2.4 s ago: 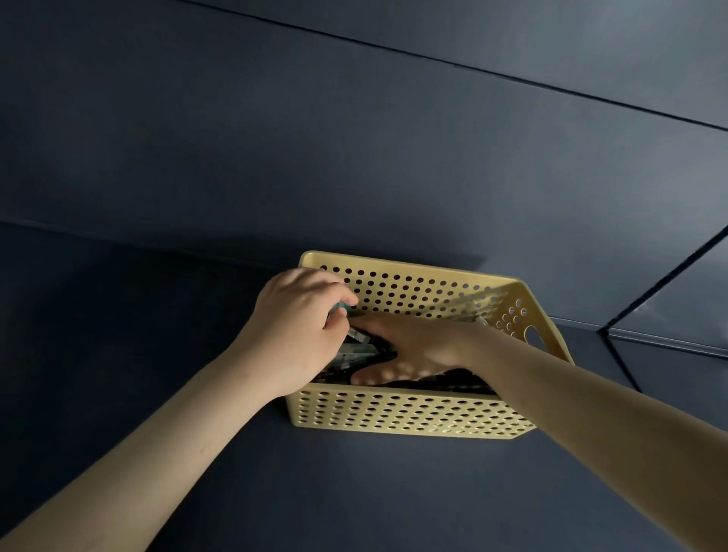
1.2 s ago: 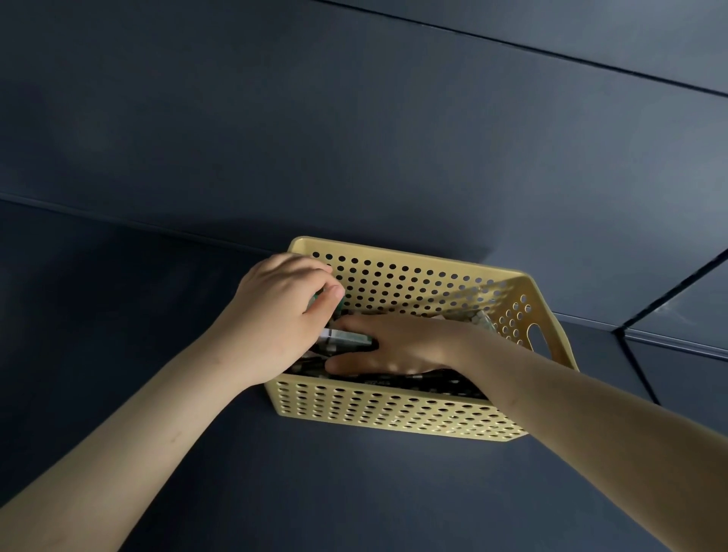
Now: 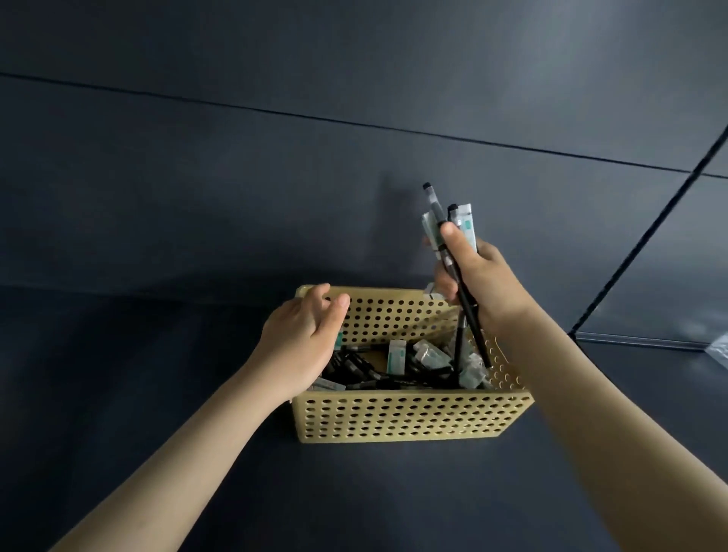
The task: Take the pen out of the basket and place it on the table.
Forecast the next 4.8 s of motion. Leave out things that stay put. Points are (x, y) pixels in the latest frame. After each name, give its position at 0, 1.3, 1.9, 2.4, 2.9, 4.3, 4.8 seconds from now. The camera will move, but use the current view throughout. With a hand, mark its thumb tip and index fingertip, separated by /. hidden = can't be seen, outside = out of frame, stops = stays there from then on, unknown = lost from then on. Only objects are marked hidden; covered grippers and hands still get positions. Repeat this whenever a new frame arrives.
yellow perforated basket: (407, 370) (321, 340) (321, 340) (321, 340) (321, 340) (321, 340) hidden
pair of black pens: (457, 279) outside outside outside outside outside outside
pair of white and teal erasers: (455, 230) outside outside outside outside outside outside
left hand: (344, 295)/(334, 279) outside outside outside outside outside outside
right hand: (443, 225)/(426, 247) outside outside outside outside outside outside

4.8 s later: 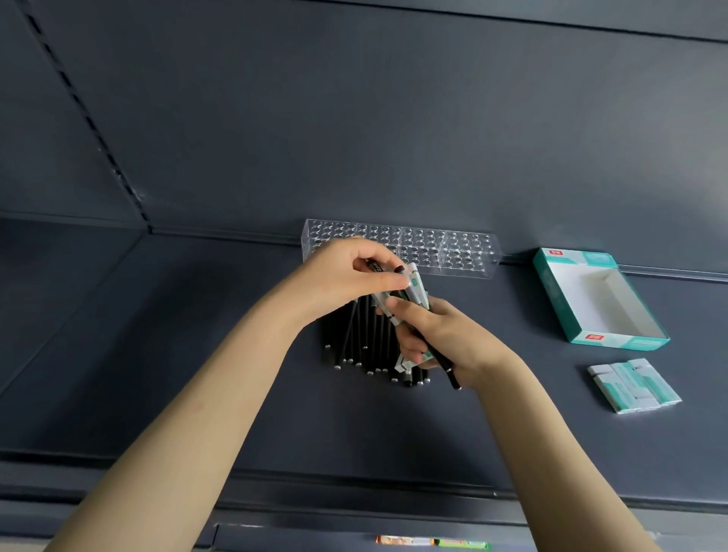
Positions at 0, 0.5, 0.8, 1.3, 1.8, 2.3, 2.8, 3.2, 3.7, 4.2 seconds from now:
pair of black pens: (423, 336) (415, 319) (416, 311) (398, 302) (395, 329) (385, 350) hidden hidden hidden hidden
pair of white and teal erasers: (407, 290) (411, 285) (421, 280) (473, 269) (486, 281) (490, 290) (509, 300) (672, 347) (689, 378) (726, 381)
white and teal eraser: (409, 362) (407, 356) (409, 355) (443, 327) (455, 340) (447, 330) (458, 332) (563, 345) (582, 381) (588, 383)
left hand: (412, 280)/(410, 271) (407, 276)/(405, 275) (393, 263)/(399, 258) (370, 251)/(384, 242) (389, 286)/(400, 284) (411, 317)/(422, 304) (431, 324)/(434, 321) (533, 328)/(540, 327) (570, 358)/(575, 361) (610, 413)/(589, 362)
right hand: (387, 299)/(379, 318) (413, 271)/(380, 312) (411, 278)/(391, 321) (459, 267)/(446, 280) (475, 280)/(459, 296) (482, 284)/(470, 286) (499, 294)/(482, 291) (655, 346)/(632, 348) (689, 375)/(679, 383) (716, 379)/(713, 356)

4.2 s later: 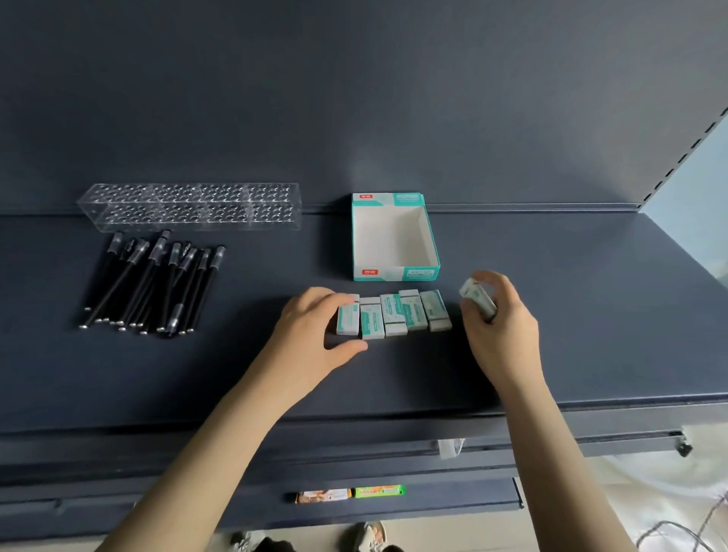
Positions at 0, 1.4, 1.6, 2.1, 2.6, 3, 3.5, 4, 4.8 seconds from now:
left hand: (364, 340)/(354, 295) outside outside outside outside outside outside outside outside
right hand: (469, 298)/(470, 277) outside outside outside outside outside outside outside outside

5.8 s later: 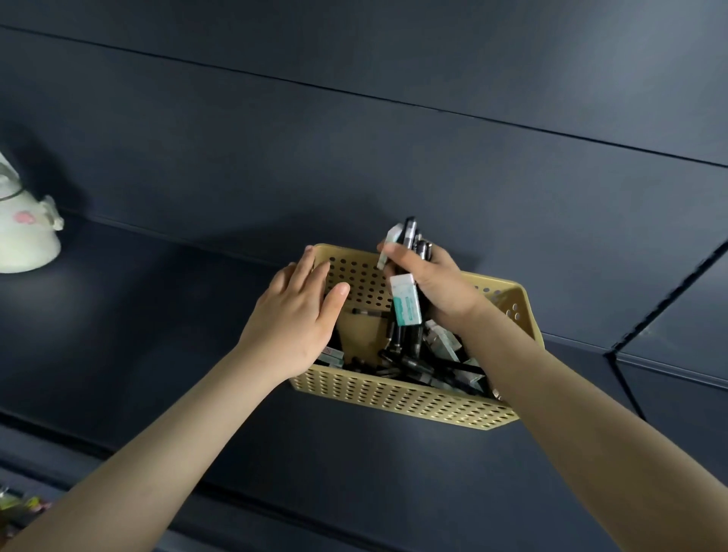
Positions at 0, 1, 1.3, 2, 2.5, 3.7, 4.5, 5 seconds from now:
yellow perforated basket: (412, 339) (396, 339) (396, 339) hidden hidden hidden hidden hidden
bunch of black pens: (409, 290) (474, 291) (584, 338) outside outside outside outside outside
white and teal eraser: (405, 299) (498, 266) (601, 320) outside outside outside stops
white and teal eraser: (389, 245) (534, 247) (659, 308) outside outside outside outside outside
left hand: (341, 283)/(329, 256) (378, 256)/(384, 237) (578, 330)/(573, 287) outside outside outside outside outside
right hand: (382, 246)/(379, 258) (510, 235)/(483, 245) (626, 292)/(573, 292) outside outside outside outside outside

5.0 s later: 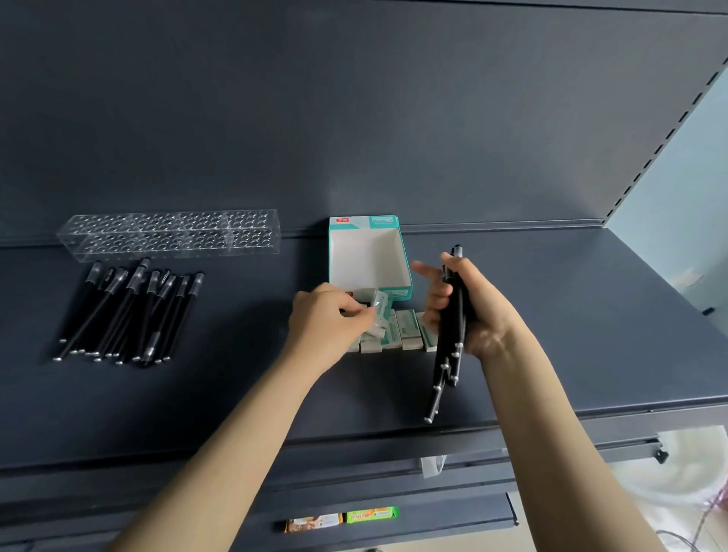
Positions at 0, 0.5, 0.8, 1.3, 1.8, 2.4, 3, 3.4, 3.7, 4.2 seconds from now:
bunch of black pens: (449, 330) (409, 305) (289, 300) (107, 297) (66, 291) (99, 292) (113, 299) (121, 304) (115, 307) (117, 308)
white and teal eraser: (377, 310) (384, 316) (389, 320) stops
left hand: (370, 306)/(372, 315) (373, 296)/(374, 325) (254, 291)/(266, 305) (91, 297)/(103, 324) (73, 285)/(84, 312) (88, 271)/(90, 305) (88, 286)/(68, 311) (85, 302)/(99, 299) (88, 301)/(92, 265) (81, 302)/(82, 267)
right hand: (436, 254)/(410, 265) (424, 240)/(429, 256) (308, 244)/(311, 257) (120, 248)/(125, 258) (101, 244)/(85, 259) (132, 257)/(117, 255) (150, 260)/(150, 265) (153, 263)/(173, 233) (155, 276)/(169, 244) (138, 276)/(147, 254)

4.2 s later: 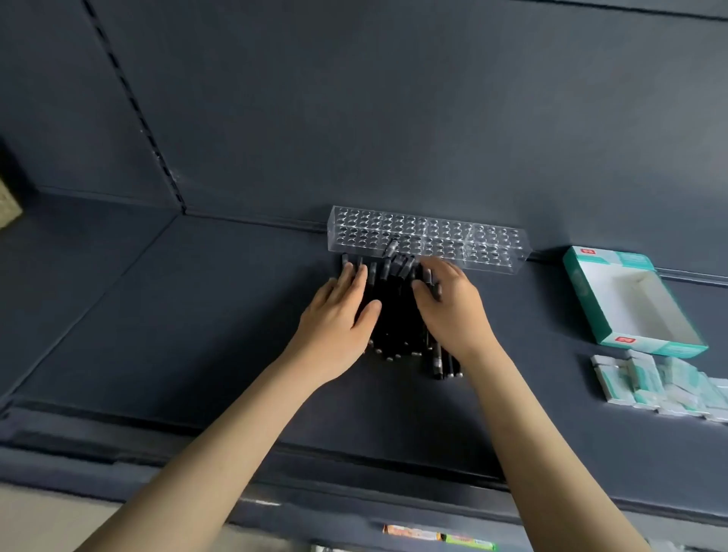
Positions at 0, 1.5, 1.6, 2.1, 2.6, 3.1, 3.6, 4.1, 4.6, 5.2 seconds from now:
yellow perforated basket: (7, 205) outside outside outside outside outside outside outside outside outside
left hand: (375, 298)/(363, 261) outside outside outside outside outside outside outside outside outside
right hand: (419, 281)/(419, 259) outside outside outside outside outside outside outside outside outside

